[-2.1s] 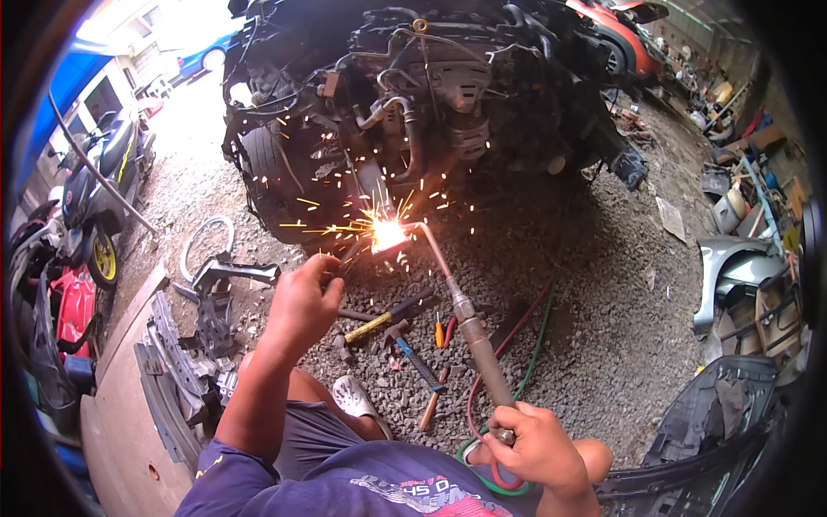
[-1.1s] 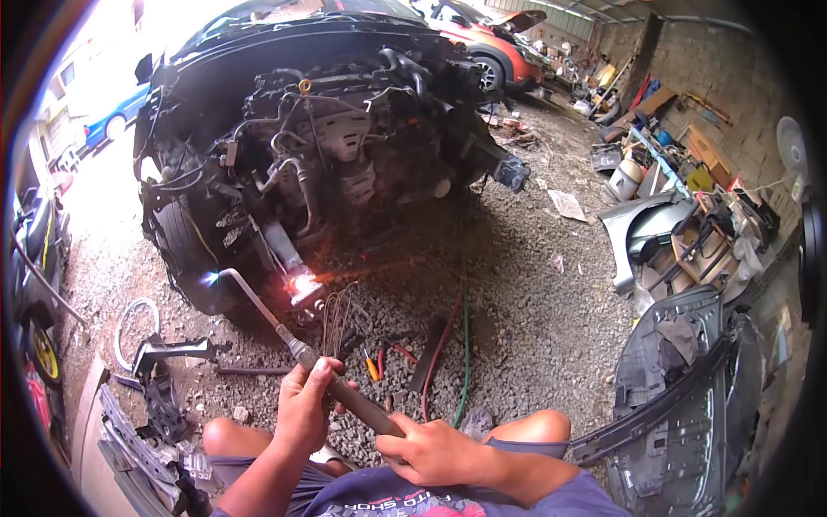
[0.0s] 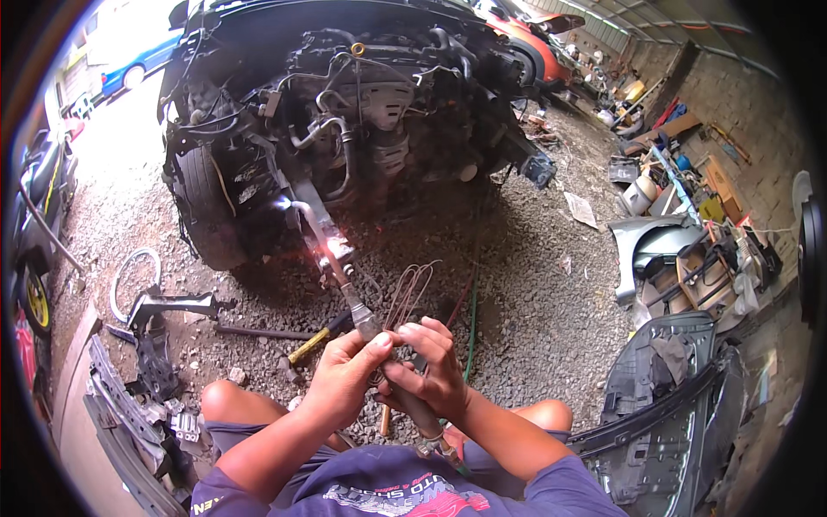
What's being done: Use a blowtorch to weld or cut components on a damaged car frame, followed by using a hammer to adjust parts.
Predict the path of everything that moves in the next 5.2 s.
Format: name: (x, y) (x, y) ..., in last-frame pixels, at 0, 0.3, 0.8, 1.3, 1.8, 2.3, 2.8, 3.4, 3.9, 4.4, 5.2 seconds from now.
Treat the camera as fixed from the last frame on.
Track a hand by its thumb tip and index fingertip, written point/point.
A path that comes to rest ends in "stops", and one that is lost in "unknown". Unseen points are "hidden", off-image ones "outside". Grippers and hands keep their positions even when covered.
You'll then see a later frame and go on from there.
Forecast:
gas welding torch with red and green hoses: (377, 341) (415, 321) (448, 310) (424, 319) (440, 302) (419, 306) stops
bent welding filler wire: (406, 297) (353, 294) (279, 262) (282, 256) (326, 274) (277, 280) stops
left hand: (379, 338)/(391, 336) (338, 355)/(345, 320) (253, 301)/(251, 282) (239, 255)/(238, 234) (290, 310)/(296, 291) (264, 294)/(269, 283) (273, 293)/(277, 286) stops
right hand: (385, 383)/(388, 365) (407, 371)/(411, 337) (451, 344)/(446, 318) (426, 354)/(423, 333) (441, 332)/(438, 309) (422, 338)/(416, 314) stops

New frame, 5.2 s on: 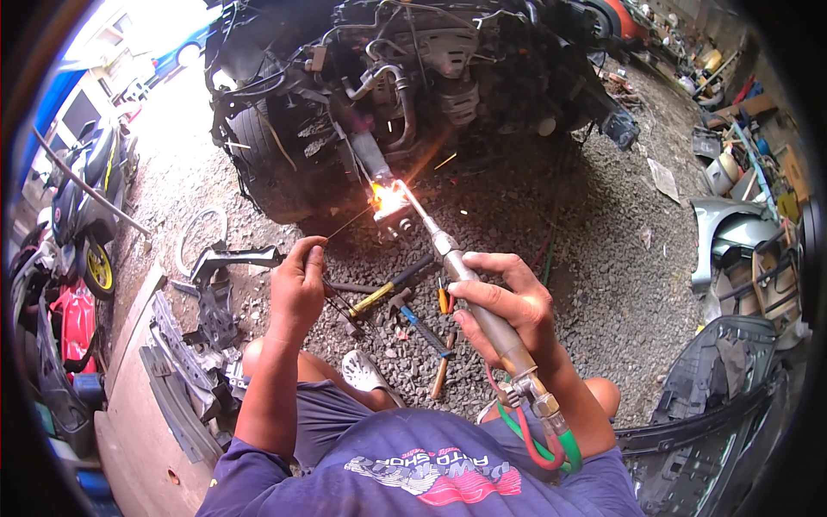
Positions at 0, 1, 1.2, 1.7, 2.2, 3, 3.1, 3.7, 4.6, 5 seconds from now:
left hand: (319, 249)/(325, 244) (324, 246)/(330, 240) (324, 245)/(330, 239) (322, 246)/(328, 241) (323, 244)/(327, 239) (325, 242)/(328, 237) (325, 242)/(329, 237) (328, 241)/(330, 236) (332, 238)/(334, 232) (332, 236)/(334, 232)

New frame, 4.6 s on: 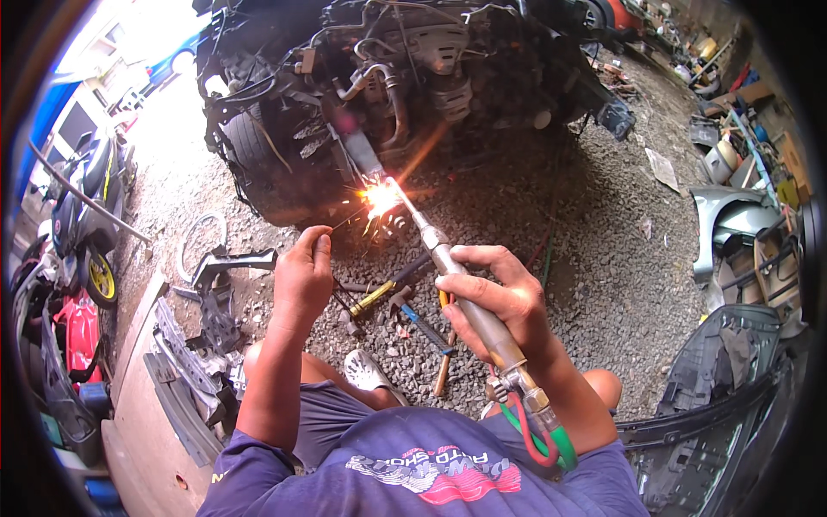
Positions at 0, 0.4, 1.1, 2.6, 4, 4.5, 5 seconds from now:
gas welding torch with red and green hoses: (454, 270) (453, 270) (561, 251) (480, 273) (556, 276) (572, 298) (567, 311)
bent welding filler wire: (331, 230) (331, 229) (317, 236) (330, 253) (517, 249) (206, 217) (254, 254)
left hand: (326, 239)/(328, 233) (327, 237)/(328, 233) (310, 241)/(317, 245) (321, 243)/(321, 259) (530, 262)/(510, 263) (226, 232)/(225, 223) (263, 256)/(252, 251)
right hand: (455, 308)/(447, 282) (454, 309)/(447, 283) (553, 298)/(566, 264) (481, 301)/(489, 272) (582, 371)/(596, 329) (592, 317)/(591, 301) (460, 349)/(465, 329)

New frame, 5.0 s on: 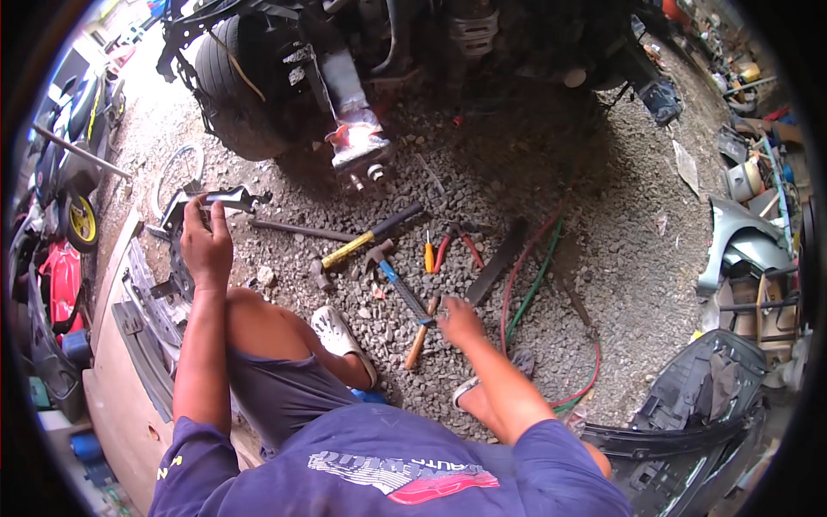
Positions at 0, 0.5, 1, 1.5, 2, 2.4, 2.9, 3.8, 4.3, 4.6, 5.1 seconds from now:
bent welding filler wire: (204, 200) (213, 216) (227, 209) (214, 221) (215, 222) (215, 225) (214, 225) (218, 226) (217, 227) (220, 224) (212, 231)
blue-handled claw hammer: (402, 287) (385, 279) (361, 304) (326, 114) (352, 160) (339, 121) (306, 171) (406, 125) (448, 92) (408, 98) (412, 106)
left hand: (213, 204)/(203, 197) (225, 215)/(213, 210) (235, 209)/(225, 203) (222, 218)/(214, 214) (222, 220)/(215, 217) (221, 221)/(213, 216) (220, 221)/(213, 216) (223, 225)/(213, 219) (225, 226)/(215, 221) stops
right hand: (443, 321)/(452, 298) (395, 305)/(407, 290) (451, 340)/(450, 279) (436, 195)/(417, 115) (451, 211)/(446, 133) (435, 203)/(431, 115) (426, 233)/(418, 151) (439, 148)/(466, 106) (449, 99)/(461, 85) (410, 109)/(429, 79) (397, 136)/(427, 100)

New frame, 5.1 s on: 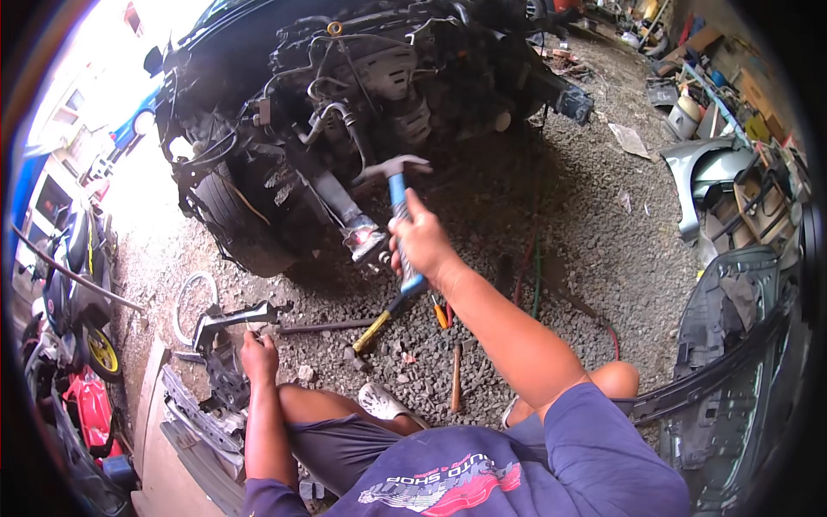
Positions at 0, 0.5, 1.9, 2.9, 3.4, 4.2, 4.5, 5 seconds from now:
blue-handled claw hammer: (401, 209) (423, 213) (467, 217) (509, 217) (453, 264) (448, 265) (533, 209) (482, 266)
left hand: (268, 334)/(258, 333) (268, 339)/(257, 339) (265, 347)/(252, 348) (274, 338)/(261, 337) (280, 333)/(268, 332) (279, 333)/(267, 333) (275, 340)/(263, 340) (291, 327)/(281, 327)
right hand: (393, 228)/(401, 196) (426, 225)/(424, 195) (460, 231)/(464, 203) (510, 216)/(505, 201) (452, 278)/(444, 251) (447, 276)/(443, 250) (529, 206)/(530, 194) (482, 275)/(474, 253)

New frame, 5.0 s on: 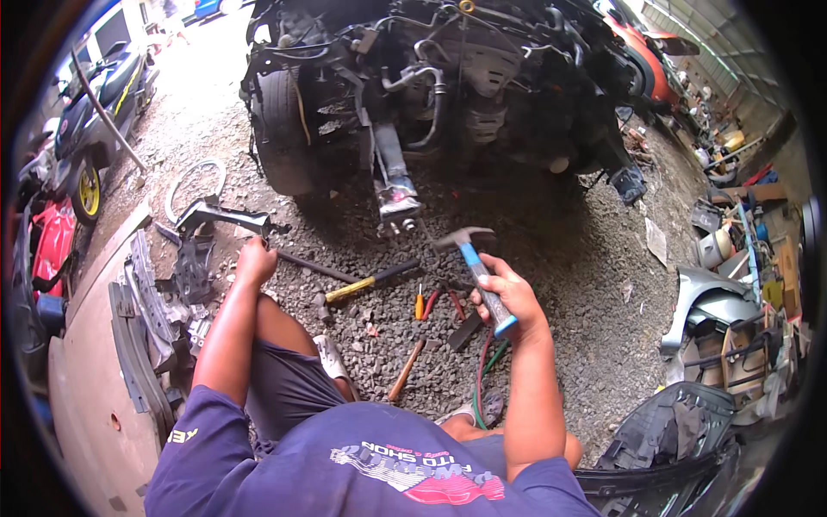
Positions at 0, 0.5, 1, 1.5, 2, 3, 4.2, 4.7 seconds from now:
blue-handled claw hammer: (481, 274) (434, 366) (420, 365) (422, 364) (422, 362) (420, 362) (424, 369) hidden
left hand: (272, 250)/(262, 246) (261, 264)/(249, 253) (254, 267)/(243, 255) (257, 266)/(246, 253) (257, 268)/(247, 255) (258, 269)/(246, 256) (222, 280)/(219, 274) (245, 392)/(242, 386)
right hand: (479, 281)/(477, 259) (431, 383)/(434, 358) (427, 406)/(421, 396) (427, 398)/(419, 384) (424, 399)/(415, 383) (423, 399)/(416, 384) (427, 403)/(424, 382) unknown

